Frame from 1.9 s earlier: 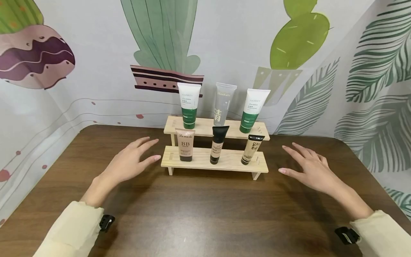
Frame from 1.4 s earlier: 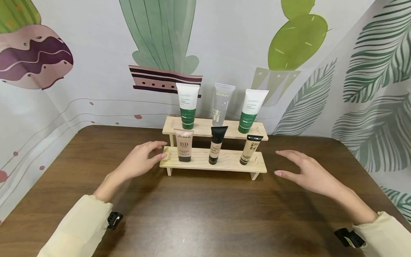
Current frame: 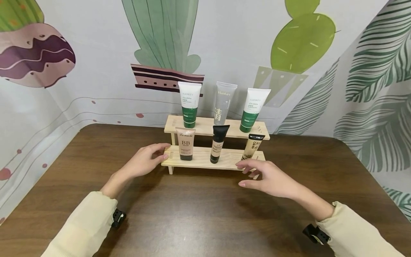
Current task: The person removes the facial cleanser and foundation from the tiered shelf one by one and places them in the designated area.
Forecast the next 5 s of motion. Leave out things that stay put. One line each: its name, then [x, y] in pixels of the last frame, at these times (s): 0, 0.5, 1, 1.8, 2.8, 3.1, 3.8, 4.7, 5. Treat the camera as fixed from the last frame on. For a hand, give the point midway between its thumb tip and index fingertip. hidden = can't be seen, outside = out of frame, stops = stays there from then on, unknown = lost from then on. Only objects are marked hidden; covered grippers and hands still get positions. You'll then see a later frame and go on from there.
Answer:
pink BB cream tube: [186, 143] [186, 143] [186, 143] [186, 143] [186, 144] [186, 147] [201, 162] [253, 172] [270, 170]
right hand: [238, 176] [216, 176] [200, 167] [191, 155] [188, 150] [188, 153] [204, 169] [257, 180] [274, 178]

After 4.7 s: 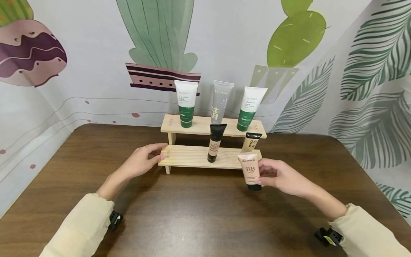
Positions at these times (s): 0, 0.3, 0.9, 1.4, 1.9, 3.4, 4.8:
pink BB cream tube: [250, 171] [267, 169] [280, 155] [281, 151] [280, 149] [274, 147] [272, 145]
right hand: [254, 179] [271, 176] [283, 162] [286, 159] [285, 154] [282, 151] [282, 149]

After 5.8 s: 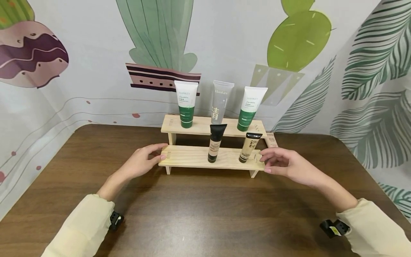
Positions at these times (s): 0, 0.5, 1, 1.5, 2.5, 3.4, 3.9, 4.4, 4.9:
slim black and beige foundation tube: [215, 143] [215, 143] [215, 143] [215, 143] [215, 144] [227, 158] [249, 162] [274, 155] [290, 148]
right hand: [264, 162] [242, 172] [226, 167] [219, 157] [215, 154] [231, 171] [253, 174] [277, 167] [292, 160]

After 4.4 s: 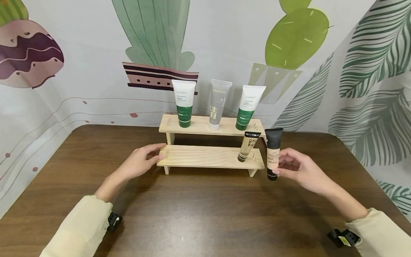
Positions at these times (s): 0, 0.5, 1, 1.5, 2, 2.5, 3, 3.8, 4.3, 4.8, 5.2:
slim black and beige foundation tube: [273, 153] [288, 147] [291, 148] [291, 148] [288, 149] [285, 149] [284, 146] [280, 143] stops
right hand: [275, 166] [290, 158] [295, 157] [295, 155] [294, 154] [292, 153] [290, 150] [286, 146] [286, 145] [288, 146] [292, 146]

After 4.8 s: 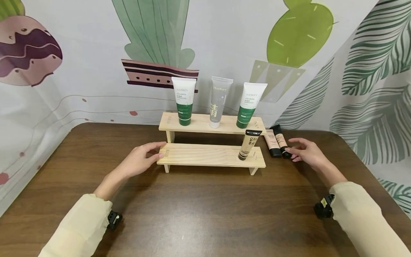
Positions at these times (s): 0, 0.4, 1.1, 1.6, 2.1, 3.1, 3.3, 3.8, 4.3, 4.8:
short golden tube with black cap: [249, 144] [249, 144] [249, 144] [249, 144] [249, 144] [248, 144] [249, 144] [252, 144] [264, 140] [281, 139]
right hand: [289, 144] [293, 144] [282, 142] [263, 149] [252, 155] [250, 155] [250, 154] [253, 153] [267, 148] [287, 146]

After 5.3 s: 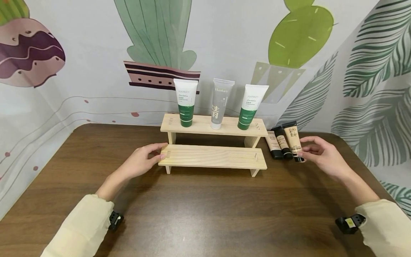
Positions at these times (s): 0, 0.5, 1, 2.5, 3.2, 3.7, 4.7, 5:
short golden tube with black cap: [293, 141] [303, 143] [300, 147] [294, 146] stops
right hand: [300, 148] [309, 149] [306, 152] [299, 147] [299, 146] [299, 147] stops

